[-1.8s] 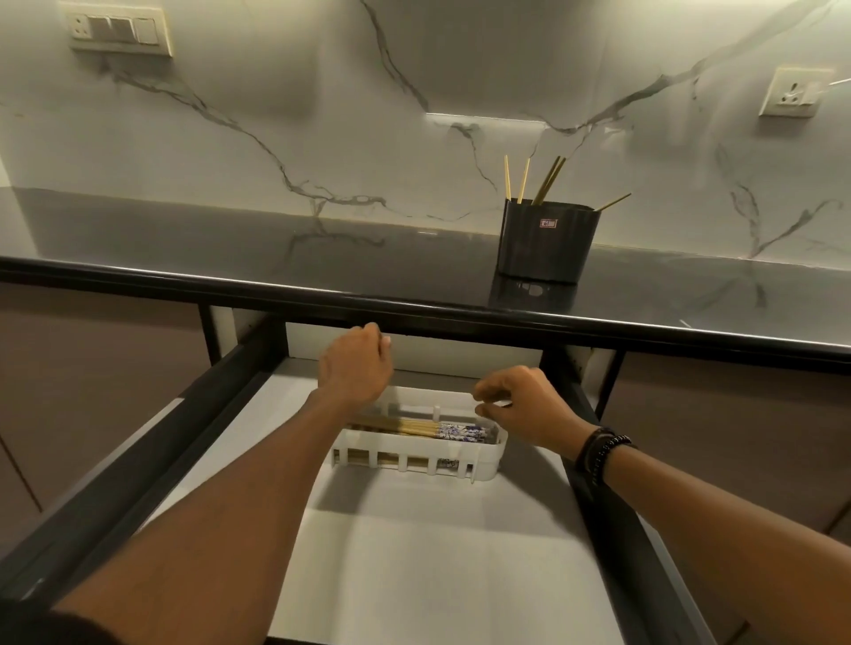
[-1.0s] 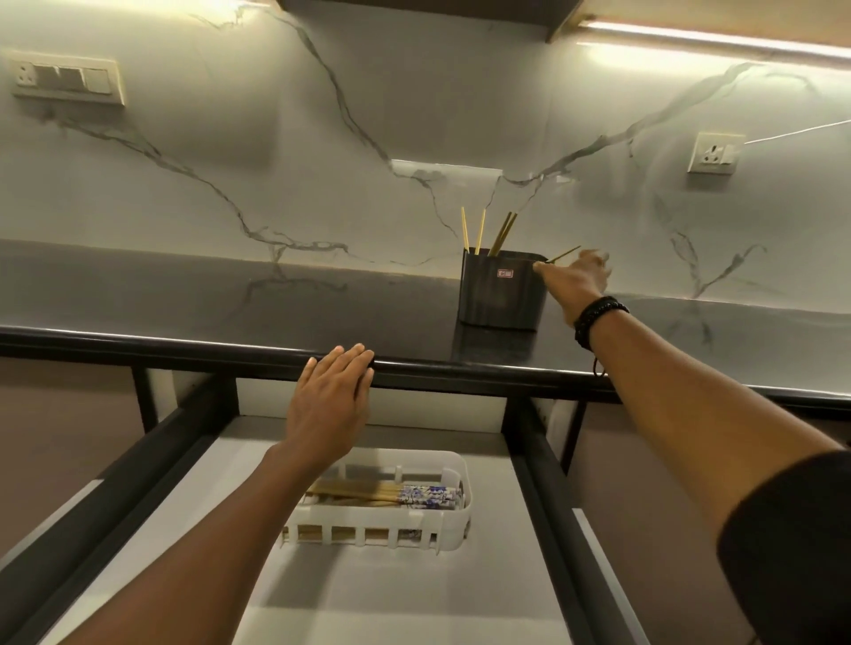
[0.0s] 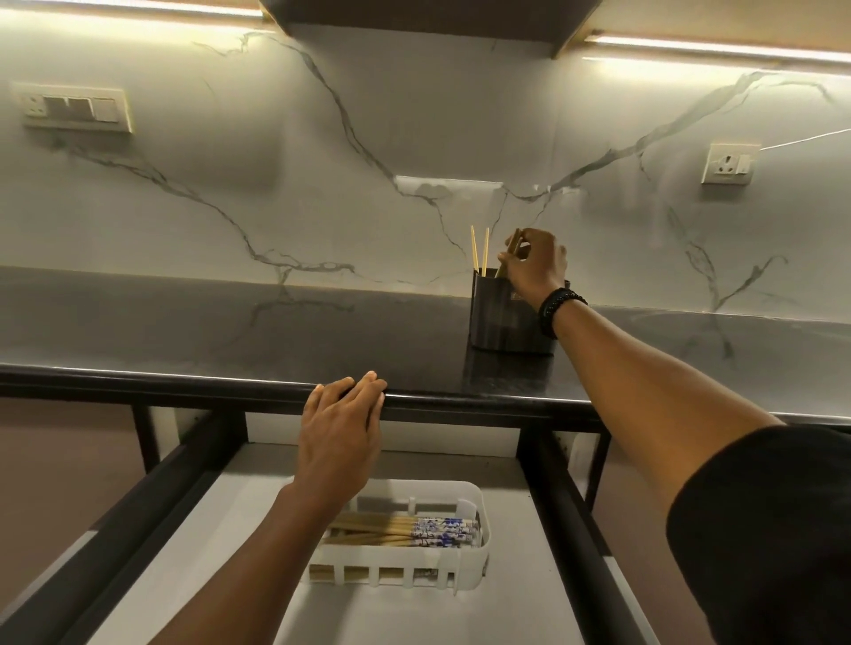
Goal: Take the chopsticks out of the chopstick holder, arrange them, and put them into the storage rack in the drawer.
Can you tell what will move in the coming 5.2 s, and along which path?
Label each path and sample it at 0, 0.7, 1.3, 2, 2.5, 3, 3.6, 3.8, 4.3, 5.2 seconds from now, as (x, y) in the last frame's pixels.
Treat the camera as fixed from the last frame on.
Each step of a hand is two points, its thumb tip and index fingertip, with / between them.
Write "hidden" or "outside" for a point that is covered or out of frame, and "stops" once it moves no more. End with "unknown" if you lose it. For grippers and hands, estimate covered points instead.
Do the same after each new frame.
bunch of wooden chopsticks with blue-white ends: (511, 254) (564, 242) (395, 362) (378, 374) (386, 379) (421, 420) (445, 514) (449, 543) (450, 420) (397, 385)
single wooden chopstick: hidden hidden hidden (555, 251) (529, 262) (535, 266) stops
left hand: (377, 403)/(381, 381) (383, 403)/(382, 374) (363, 357)/(370, 353) (354, 362)/(359, 360) (363, 362)/(370, 361) (412, 382)/(425, 388) (452, 456)/(467, 471) (458, 483)/(477, 495) (427, 397)/(420, 395) (389, 372)/(402, 370)
right hand: (503, 249)/(509, 246) (605, 228)/(610, 236) (467, 362)/(460, 362) (572, 248)/(575, 249) (531, 276)/(543, 267) (475, 347)/(467, 342) (437, 414)/(433, 396) (430, 420)/(426, 404) (491, 367)/(491, 361) (525, 364)/(477, 371)

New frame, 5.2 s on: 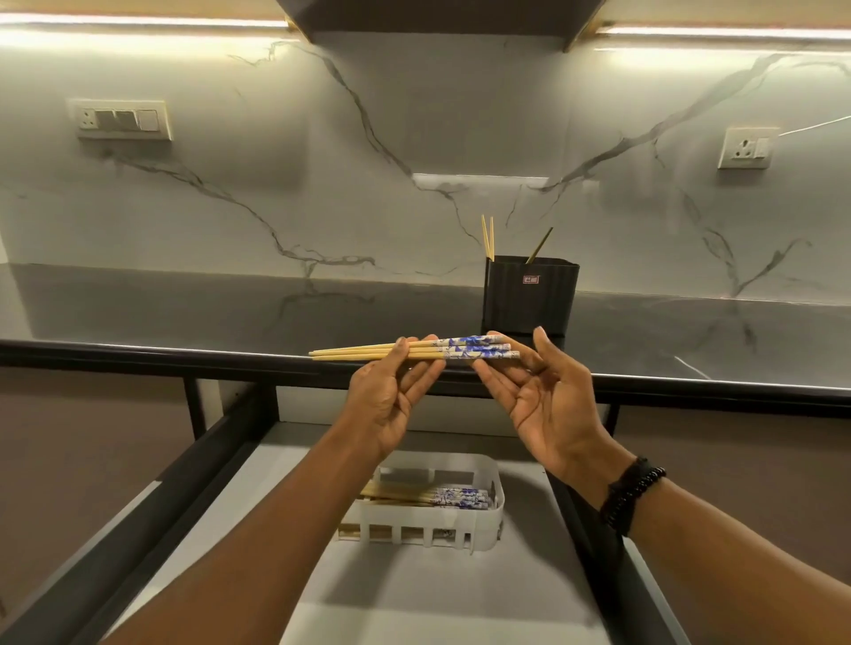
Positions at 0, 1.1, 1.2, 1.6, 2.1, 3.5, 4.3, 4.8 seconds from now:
bunch of wooden chopsticks with blue-white ends: (416, 350) (403, 358) (403, 358) (409, 353) (400, 354) (411, 349) (420, 355) (418, 439)
left hand: (409, 342)/(421, 341) (406, 349)/(414, 348) (405, 349)/(414, 348) (406, 343)/(416, 343) (408, 345)/(417, 345) (377, 334)/(385, 331) (342, 330)/(344, 328) (332, 404)/(326, 413)
right hand: (531, 332)/(488, 339) (494, 357)/(481, 347) (494, 360)/(482, 348) (503, 344)/(474, 342) (492, 362)/(484, 350) (504, 361)/(496, 349) (505, 371)/(494, 360) (488, 434)/(483, 428)

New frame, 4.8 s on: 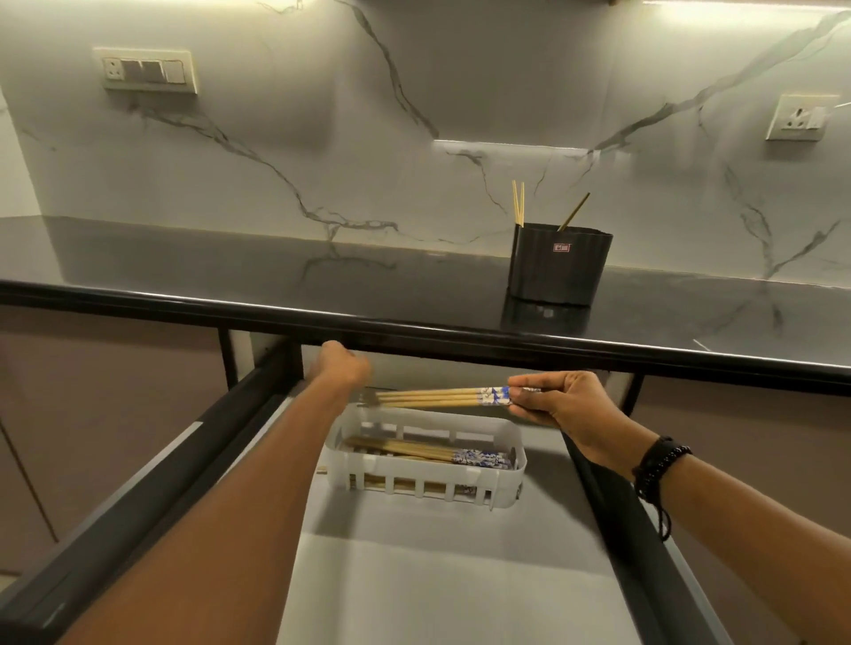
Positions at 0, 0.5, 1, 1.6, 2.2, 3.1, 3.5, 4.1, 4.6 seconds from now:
bunch of wooden chopsticks with blue-white ends: (445, 396) (420, 440) hidden hidden hidden hidden hidden hidden hidden
single wooden chopstick: (573, 213) (573, 213) (573, 213) (556, 209) hidden hidden hidden hidden hidden
bunch of wooden chopsticks with blue-white ends: (519, 205) (519, 205) (519, 205) (519, 205) (516, 193) (573, 164) (477, 295) (429, 293) (469, 359)
left hand: (362, 360)/(357, 368) (367, 406)/(360, 411) (422, 326)/(411, 334) (425, 320)/(421, 297) (428, 313)/(428, 311) (443, 314)/(436, 295) (468, 309)/(470, 317) (428, 283)/(450, 280) (477, 328)/(489, 346)
right hand: (515, 395)/(510, 388) (480, 434)/(473, 432) (510, 347)/(509, 342) (552, 218)/(558, 208) (504, 216)/(518, 201) (586, 141)/(591, 146) (507, 284)/(497, 289) (501, 304)/(496, 318) (502, 279)/(491, 289)

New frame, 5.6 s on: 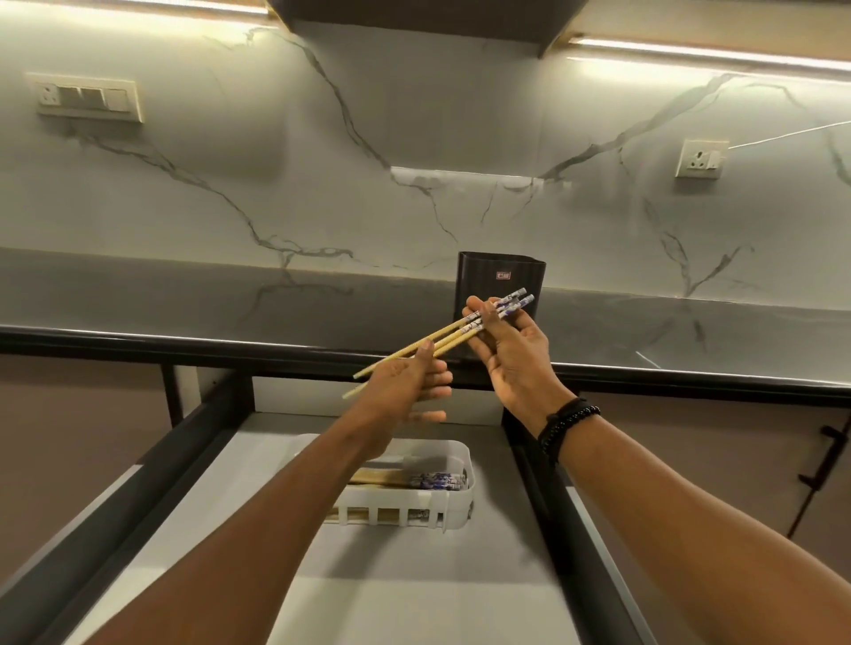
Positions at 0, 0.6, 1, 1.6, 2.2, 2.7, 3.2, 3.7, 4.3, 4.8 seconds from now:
bunch of wooden chopsticks with blue-white ends: (443, 339) (378, 330) (376, 327) (378, 326) (364, 333) (366, 330) (368, 331) (370, 332) (372, 341) (386, 372)
left hand: (432, 342)/(449, 367) (369, 324)/(381, 319) (367, 319)/(380, 318) (374, 316)/(386, 316) (366, 323)/(377, 322) (357, 321)/(364, 319) (357, 321)/(367, 319) (358, 321)/(371, 321) (346, 323)/(356, 321) (297, 354)/(293, 362)
right hand: (482, 305)/(485, 300) (482, 301)/(439, 312) (478, 303)/(443, 299) (469, 302)/(430, 303) (449, 322)/(440, 310) (470, 310)/(446, 308) (466, 313)/(447, 310) (449, 330)/(443, 322) (447, 350)/(439, 337) (467, 375)/(456, 366)

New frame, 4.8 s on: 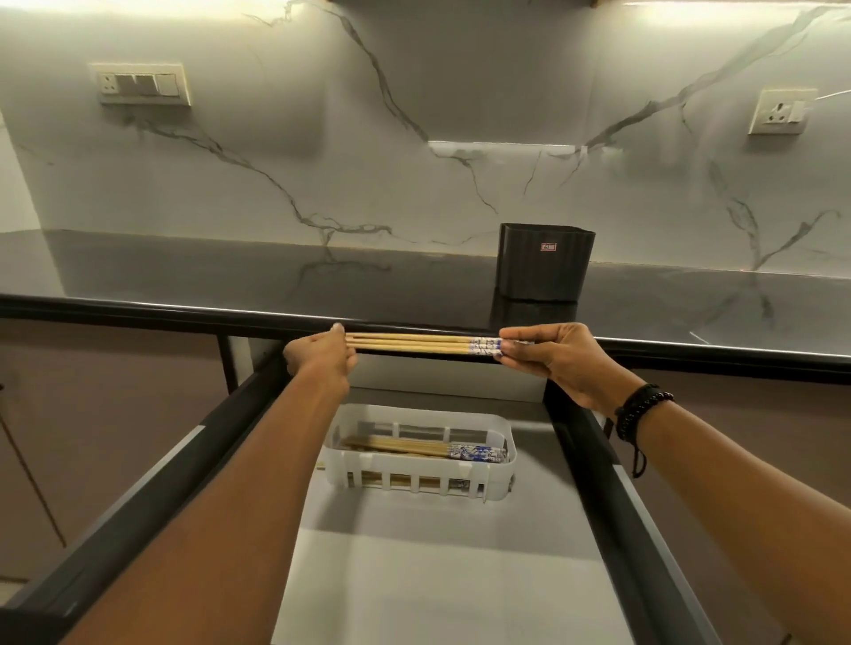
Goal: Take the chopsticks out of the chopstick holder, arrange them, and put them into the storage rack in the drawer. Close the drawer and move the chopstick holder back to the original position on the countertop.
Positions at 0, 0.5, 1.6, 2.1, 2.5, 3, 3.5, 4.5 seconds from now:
bunch of wooden chopsticks with blue-white ends: (428, 344) (422, 423) hidden hidden hidden hidden hidden hidden
kitchen drawer with black handle: (408, 525) (408, 525) (408, 525) (390, 634) (395, 511) (425, 388) (427, 360) hidden
left hand: (341, 326)/(337, 334) (344, 391)/(332, 393) (450, 494)/(436, 439) outside/(465, 466) (429, 523)/(458, 353) (454, 371)/(450, 315) (433, 346)/(440, 320) (507, 218)/(498, 237)
right hand: (511, 348)/(500, 339) (489, 417)/(485, 414) (454, 478)/(452, 472) outside/(462, 589) (486, 518)/(459, 397) (491, 379)/(486, 323) (511, 346)/(491, 323) (582, 226)/(594, 236)

